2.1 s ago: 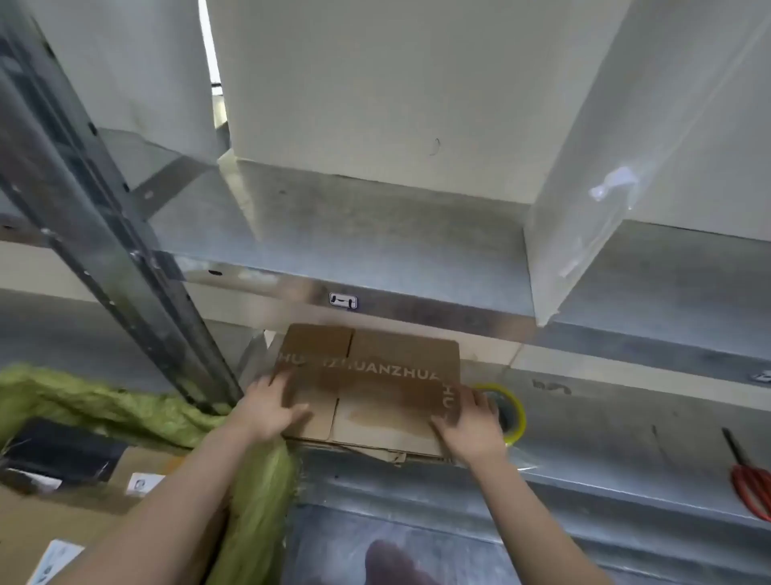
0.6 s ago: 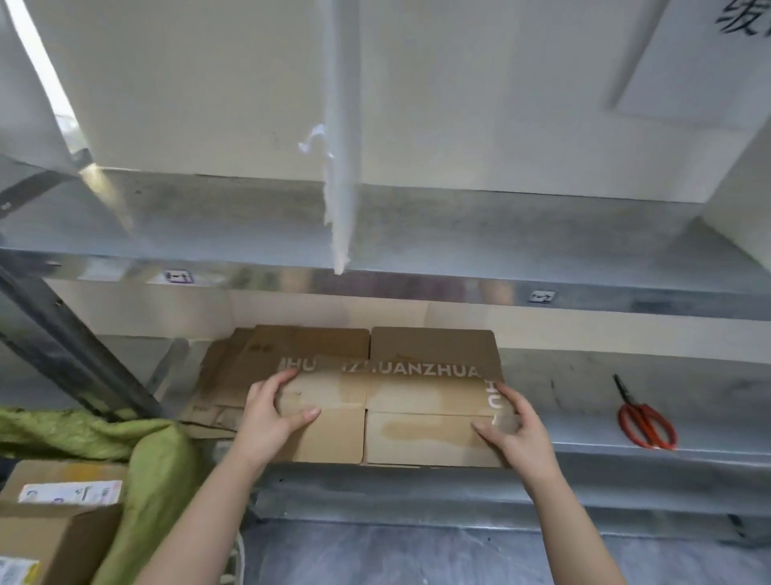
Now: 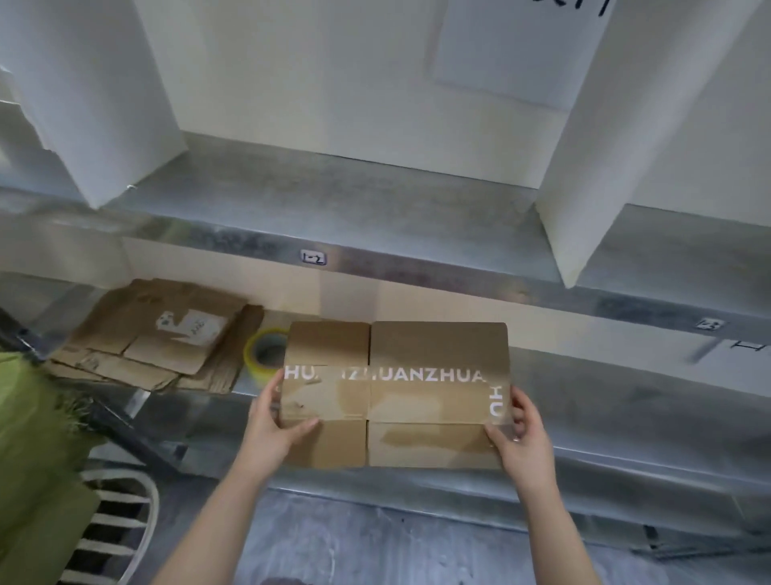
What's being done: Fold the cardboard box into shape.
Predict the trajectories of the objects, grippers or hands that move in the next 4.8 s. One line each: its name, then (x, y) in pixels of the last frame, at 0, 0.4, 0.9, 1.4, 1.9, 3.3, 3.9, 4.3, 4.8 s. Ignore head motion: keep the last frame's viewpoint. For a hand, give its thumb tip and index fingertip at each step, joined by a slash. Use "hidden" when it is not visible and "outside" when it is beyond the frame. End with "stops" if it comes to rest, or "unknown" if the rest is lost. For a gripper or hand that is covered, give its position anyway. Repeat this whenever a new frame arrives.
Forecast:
brown cardboard box with white lettering: (395, 394) (424, 379) (443, 379) (439, 377) (438, 374) (450, 385) (446, 384) (443, 407) (435, 390)
left hand: (319, 421)/(289, 365) (357, 379)/(332, 331) (394, 392)/(373, 330) (406, 415)/(404, 354) (416, 380)/(400, 391) (419, 385)/(403, 341) (414, 382)/(401, 338) (414, 404)/(399, 359) (410, 372)/(399, 335)
right hand: (485, 425)/(509, 386) (490, 408)/(520, 368) (482, 415)/(510, 392) (488, 402)/(499, 369) (499, 379)/(488, 388) (502, 389)/(511, 354) (499, 383)/(511, 352) (493, 409)/(505, 378) (484, 380)/(492, 352)

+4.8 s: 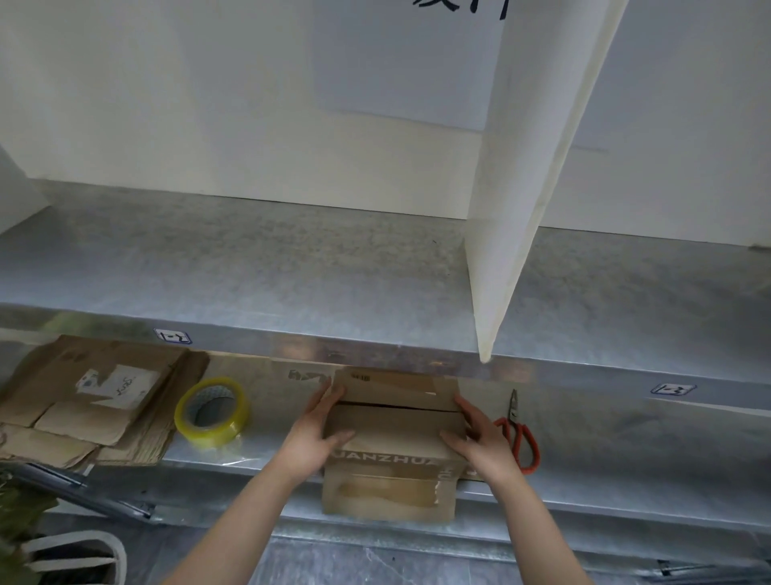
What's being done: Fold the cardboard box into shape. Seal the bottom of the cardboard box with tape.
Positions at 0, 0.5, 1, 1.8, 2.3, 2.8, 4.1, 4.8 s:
yellow roll of packing tape: (212, 413) (212, 413) (212, 413) (212, 413) (212, 413) (213, 410) (191, 444) (305, 445)
left hand: (355, 428)/(345, 385) (363, 442)/(347, 393) (364, 443)/(350, 387) (216, 475)/(220, 431) (185, 471)/(197, 427) (188, 459)/(204, 430) (175, 468)/(198, 428) (307, 465)/(306, 415)
right hand: (440, 432)/(452, 396) (437, 440)/(451, 405) (438, 445)/(459, 401) (251, 462)/(252, 419) (252, 452)/(266, 418) (236, 456)/(240, 438) (233, 453)/(247, 456) (381, 441)/(385, 451)

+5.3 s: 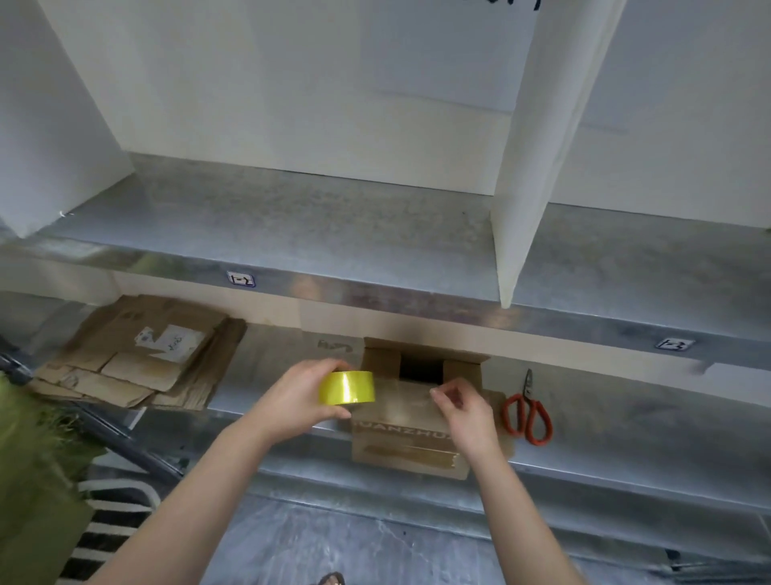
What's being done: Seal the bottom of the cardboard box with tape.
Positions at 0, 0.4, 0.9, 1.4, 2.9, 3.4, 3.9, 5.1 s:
yellow roll of packing tape: (347, 388) (357, 374) (364, 360) (376, 358) (410, 364) (412, 366) (410, 365) (346, 362)
left hand: (352, 414)/(351, 367) (366, 393)/(367, 351) (373, 375)/(371, 336) (390, 375)/(393, 337) (418, 380)/(421, 339) (418, 385)/(425, 344) (419, 381)/(424, 337) (354, 382)/(356, 347)
right hand: (433, 389)/(437, 394) (442, 387)/(449, 393) (446, 380)/(453, 386) (452, 384)/(456, 393) (484, 404)/(493, 408) (488, 403)/(486, 404) (468, 399)/(480, 382) (449, 426)/(472, 381)

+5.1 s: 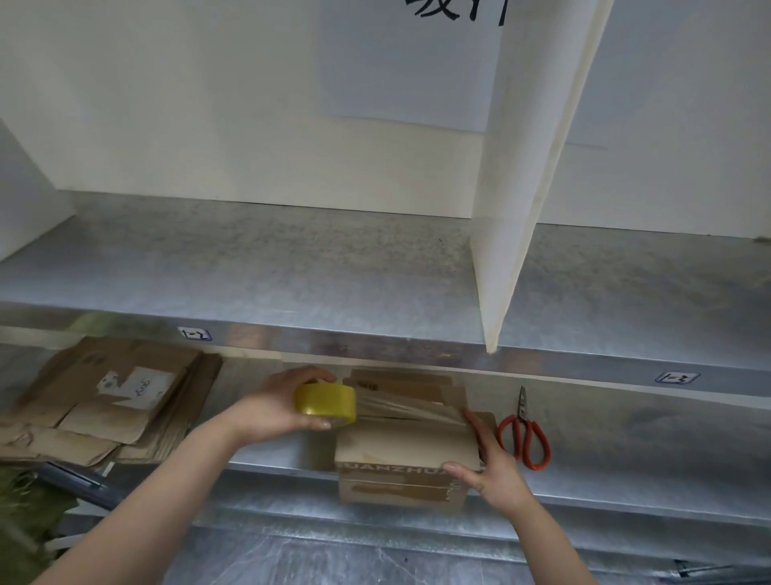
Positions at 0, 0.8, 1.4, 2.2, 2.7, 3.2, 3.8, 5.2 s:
brown cardboard box with white lettering: (405, 439) (403, 437) (405, 438) (388, 436) stops
yellow roll of packing tape: (325, 404) (288, 431) (293, 431) (279, 430) (265, 422) (260, 425) (264, 431) (247, 440)
red-handled scissors: (523, 431) (523, 431) (523, 431) (523, 431) (523, 431) (523, 431) (521, 428) (322, 496)
left hand: (336, 425)/(337, 384) (314, 431)/(313, 393) (317, 434)/(321, 393) (288, 436)/(287, 400) (280, 429)/(282, 398) (271, 438)/(276, 403) (276, 441)/(273, 411) (272, 438)/(278, 405)
right hand: (441, 463)/(464, 408) (439, 463)/(462, 410) (436, 461)/(446, 415) (409, 470)/(428, 408) (409, 469)/(426, 409) (409, 467)/(432, 409) (509, 452)/(511, 435) (292, 523)/(316, 500)

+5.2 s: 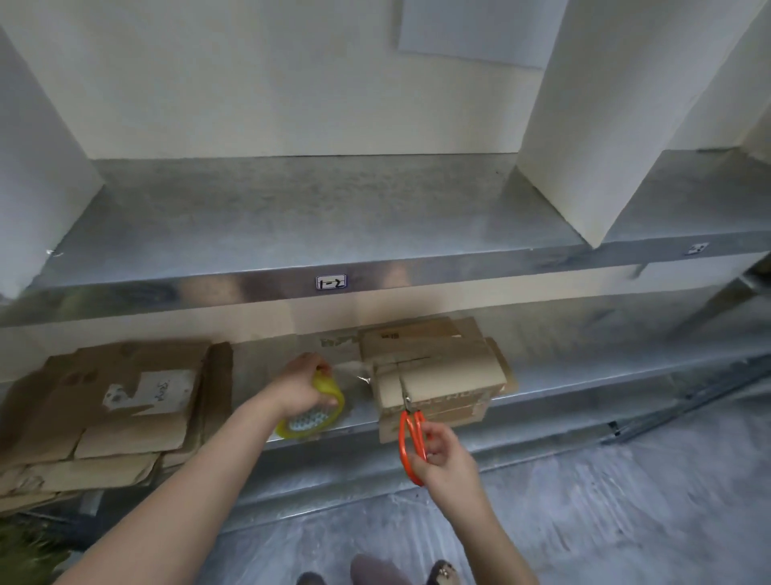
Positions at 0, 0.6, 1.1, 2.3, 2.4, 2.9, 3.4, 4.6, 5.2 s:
red-handled scissors: (411, 429) (369, 435) (371, 429) (377, 436) (373, 430) (371, 419) (368, 419) (382, 436) (362, 413)
right hand: (401, 455)/(413, 432) (357, 431)/(360, 446) (365, 430)/(364, 441) (364, 432)/(372, 445) (360, 425)/(366, 442) (359, 412)/(363, 430) (362, 420)/(367, 434) (370, 433)/(381, 447) (354, 409)/(359, 425)

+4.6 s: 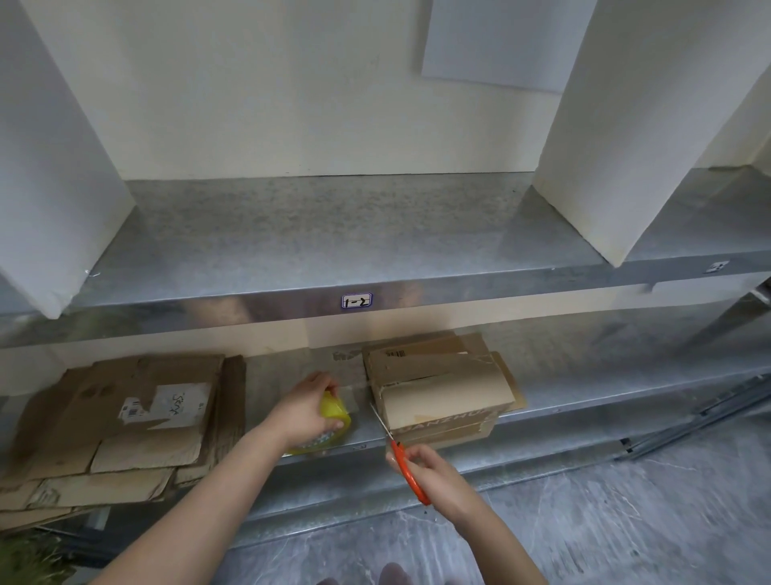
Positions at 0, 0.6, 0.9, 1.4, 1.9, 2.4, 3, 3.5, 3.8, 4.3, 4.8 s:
yellow roll of packing tape: (322, 425) (322, 423) (327, 420) (329, 415) (313, 416) (301, 418) (314, 407) (339, 405) (349, 410) (322, 408) (305, 409)
red-handled scissors: (399, 454) (377, 429) (376, 438) (383, 446) (364, 447) (355, 446) (454, 437) (558, 386) (539, 376) (559, 372) (532, 382)
left hand: (343, 422)/(336, 393) (344, 422)/(337, 393) (343, 424)/(336, 394) (341, 427)/(334, 400) (317, 441)/(315, 416) (308, 437)/(298, 416) (321, 428)/(310, 404) (349, 421)/(335, 399) (358, 426)/(348, 404) (326, 427)/(320, 404) (303, 429)/(308, 406)
right hand: (387, 451)/(397, 464) (369, 426)/(374, 442) (371, 435)/(385, 447) (367, 453)/(387, 441) (347, 452)/(369, 449) (341, 452)/(364, 438) (443, 448)/(452, 418) (548, 389)/(570, 385) (532, 381)/(552, 371) (519, 377)/(523, 361) (329, 412)/(339, 386)

